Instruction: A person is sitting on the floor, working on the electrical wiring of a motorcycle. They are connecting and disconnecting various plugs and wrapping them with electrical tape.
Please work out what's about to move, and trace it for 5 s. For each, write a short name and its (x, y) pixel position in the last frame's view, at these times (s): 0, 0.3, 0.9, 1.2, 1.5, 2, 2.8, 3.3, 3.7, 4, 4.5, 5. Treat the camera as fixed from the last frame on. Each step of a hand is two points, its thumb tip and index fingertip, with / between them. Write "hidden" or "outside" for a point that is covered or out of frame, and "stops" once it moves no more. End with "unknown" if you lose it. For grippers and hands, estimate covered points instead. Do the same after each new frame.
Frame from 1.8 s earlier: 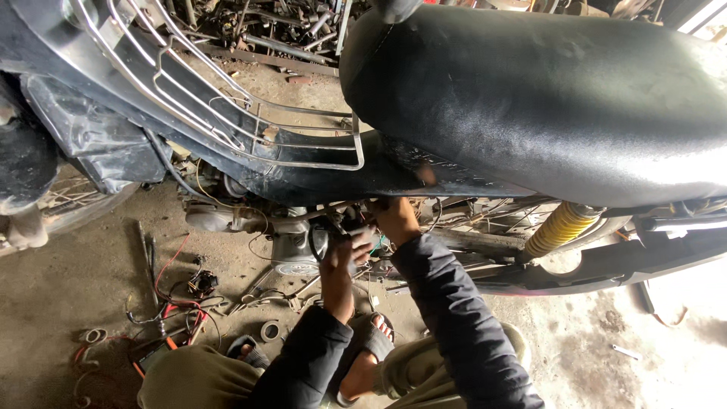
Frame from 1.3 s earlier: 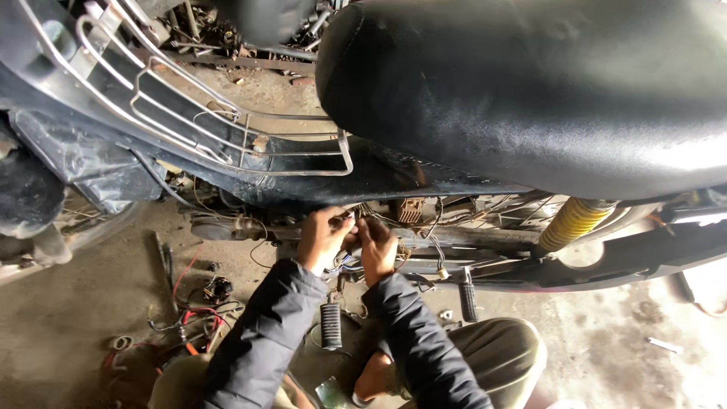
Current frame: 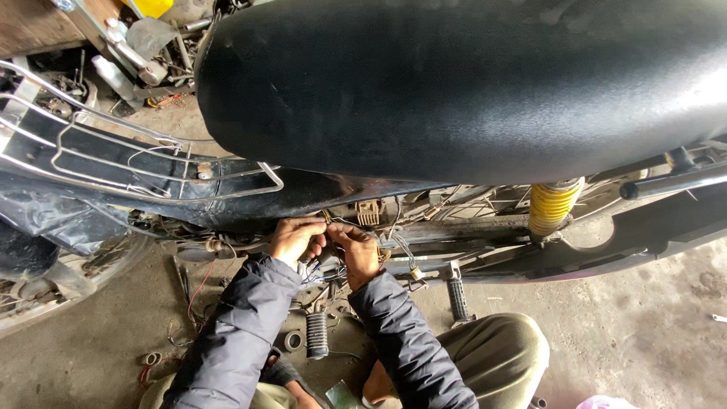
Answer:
roll of black electrical tape: (317, 236) (314, 235) (320, 234) (316, 241) (305, 240) (334, 239) (327, 239) (321, 246) (324, 256) (308, 260) (325, 248) (319, 234)
left hand: (326, 231)/(328, 228) (321, 215)/(326, 231) (325, 232)/(325, 239) (316, 248)/(314, 246) (301, 249)/(307, 251) (315, 235)/(320, 257) (321, 236)/(324, 228) (324, 242)/(324, 240) (322, 254)/(325, 259) (324, 264)/(319, 271) (338, 255)/(336, 265) (314, 234)/(322, 226)
right hand: (327, 229)/(328, 228) (326, 232)/(327, 232) (325, 237)/(328, 231) (321, 239)/(325, 235) (317, 244)/(320, 237) (330, 238)/(323, 244) (328, 236)/(325, 240) (327, 247)/(328, 254) (328, 241)/(332, 234) (325, 250)/(324, 239) (324, 245)/(326, 236) (335, 238)/(325, 238)

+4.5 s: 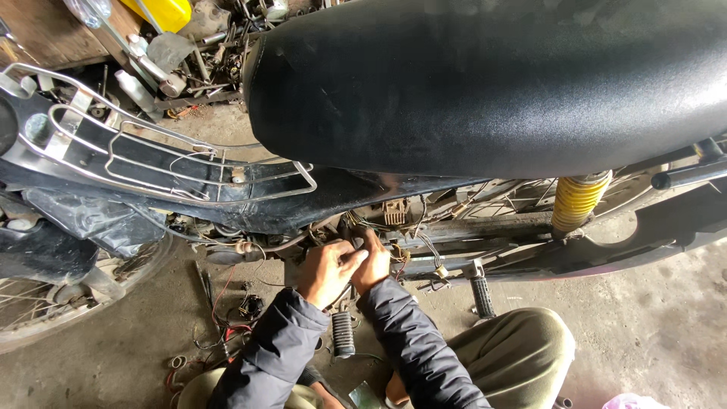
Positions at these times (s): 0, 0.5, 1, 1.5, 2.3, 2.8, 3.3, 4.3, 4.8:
roll of black electrical tape: (352, 247) (346, 234) (358, 241) (353, 249) (339, 228) (349, 226) (352, 226) (351, 241) (349, 243)
motorcycle wiring harness with plugs: (353, 231) (355, 231) (360, 229) (363, 236) (359, 237) (363, 234) (368, 236) (357, 230) (354, 229)
left hand: (366, 253)/(364, 263) (342, 233)/(349, 225) (347, 239)/(347, 219) (354, 249)/(349, 228) (351, 229)/(352, 224) (356, 232)/(355, 227) (361, 227)/(356, 220) (347, 233)/(351, 227) (350, 239)/(346, 245)
right hand: (351, 245)/(353, 235) (360, 238)/(351, 238) (358, 249)/(349, 247) (370, 255)/(373, 245) (348, 248)/(357, 248) (353, 249)/(353, 246) (356, 249)/(355, 241) (357, 233)/(354, 239) (359, 235)/(360, 243)

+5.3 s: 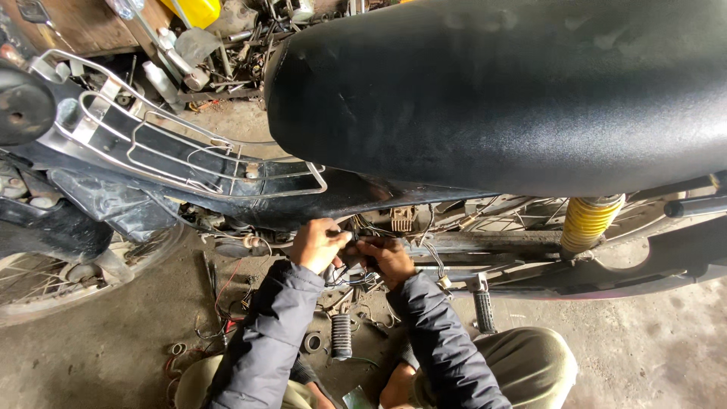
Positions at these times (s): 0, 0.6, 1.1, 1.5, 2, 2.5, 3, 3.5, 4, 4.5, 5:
roll of black electrical tape: (345, 242) (348, 231) (344, 232) (356, 232) (351, 244) (353, 247) (341, 235) (352, 235) (356, 233) (358, 247) (348, 235)
left hand: (353, 242)/(348, 244) (363, 236)/(357, 238) (365, 237)/(358, 240) (373, 239)/(368, 236) (350, 245)/(356, 237) (351, 235)/(357, 233) (347, 241)/(343, 249) (362, 236)/(361, 238) (350, 249)/(363, 224) (356, 232)/(361, 247) (361, 238)/(362, 238)

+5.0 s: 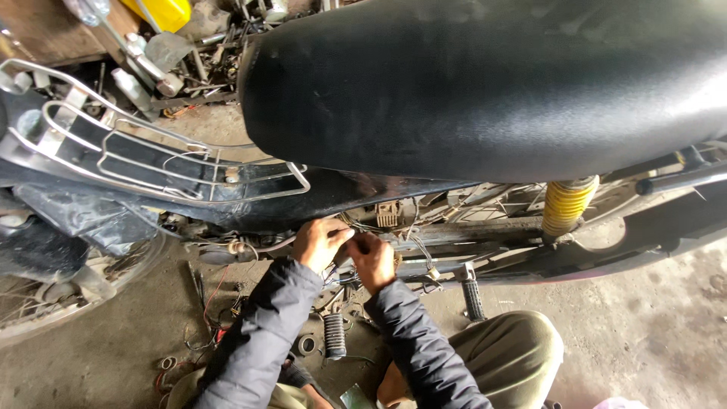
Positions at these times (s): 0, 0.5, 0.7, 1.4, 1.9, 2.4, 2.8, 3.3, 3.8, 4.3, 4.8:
roll of black electrical tape: (337, 233) (342, 241) (345, 254) (345, 239) (350, 254) (358, 260) (370, 268) (396, 288) (400, 290) hidden hidden
motorcycle wiring harness with plugs: (353, 234) (356, 234) (352, 232) (354, 232) (350, 237) (352, 236) (353, 236) (354, 242) (360, 242) (358, 247) (359, 248)
left hand: (350, 235)/(351, 235) (347, 233)/(350, 243) (337, 243)/(344, 243) (352, 240)/(352, 245) (347, 241)/(345, 244) (356, 235)/(355, 242) (354, 236)/(355, 241) (339, 231)/(352, 239) (352, 233)/(353, 235) (345, 238)/(353, 245) (356, 231)/(355, 240)
right hand: (345, 246)/(347, 246) (346, 249)/(350, 241) (347, 246)/(345, 239) (352, 246)/(352, 242) (358, 246)/(358, 245) (350, 259)/(352, 252) (356, 265)/(357, 255) (378, 291)/(384, 280) (381, 295)/(387, 287) (406, 313)/(412, 306) (399, 303)/(404, 298)

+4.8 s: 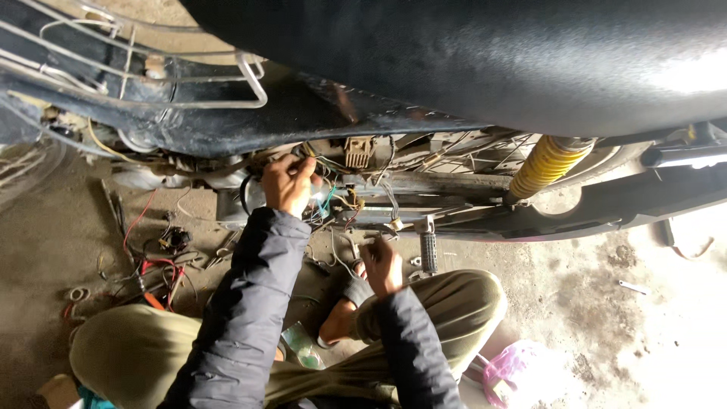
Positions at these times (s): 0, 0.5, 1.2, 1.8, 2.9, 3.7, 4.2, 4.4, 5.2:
roll of black electrical tape: hidden hidden hidden hidden (337, 272) (330, 225) (327, 222) (326, 224) (330, 247)
motorcycle wiring harness with plugs: (321, 185) (327, 191) (334, 192) (336, 200) (329, 194) (335, 199) stops
left hand: (320, 165)/(318, 175) (324, 162)/(315, 166) (319, 166)/(314, 170) (272, 303)/(274, 304) (346, 288)/(348, 293) (328, 248)/(330, 240) (323, 249)/(326, 239) (322, 248)/(327, 238) (333, 271)/(329, 260)
right hand: (356, 248)/(361, 243) (344, 218)/(350, 204) (375, 217)/(370, 210) (358, 248)/(358, 231) (342, 234)/(339, 230) (350, 238)/(347, 232) (347, 235)/(345, 226) (348, 235)/(343, 223) (347, 236)/(346, 232)

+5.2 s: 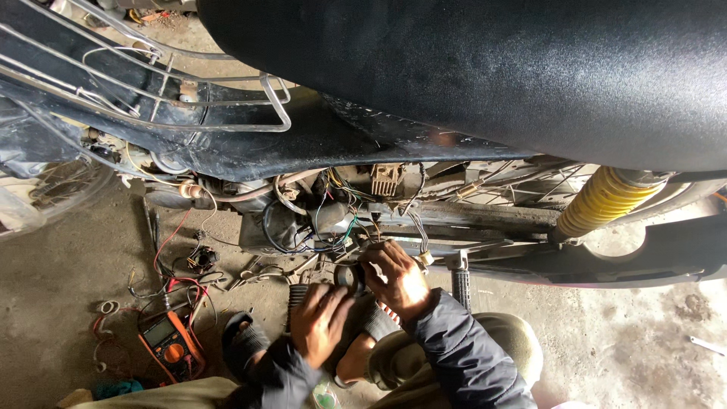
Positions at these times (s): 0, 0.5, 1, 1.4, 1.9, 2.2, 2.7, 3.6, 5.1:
roll of black electrical tape: (346, 277) (335, 253) (347, 262) (351, 269) (348, 282) (348, 251) (362, 285) (348, 262) (356, 271)
left hand: (349, 304)/(345, 292) (337, 285)/(344, 254) (347, 282)/(337, 258) (364, 289)/(343, 265) (349, 306)/(340, 281) (343, 272)/(347, 240) (342, 286)/(346, 273) (343, 294)/(348, 273) (352, 252)/(350, 272)
right hand: (364, 267)/(363, 264) (359, 279)/(352, 268) (369, 274)/(361, 265) (369, 269)/(361, 261) (363, 275)/(355, 270) (370, 273)/(362, 271) (364, 279)/(357, 268) (362, 259)/(373, 224) (386, 275)/(365, 267)

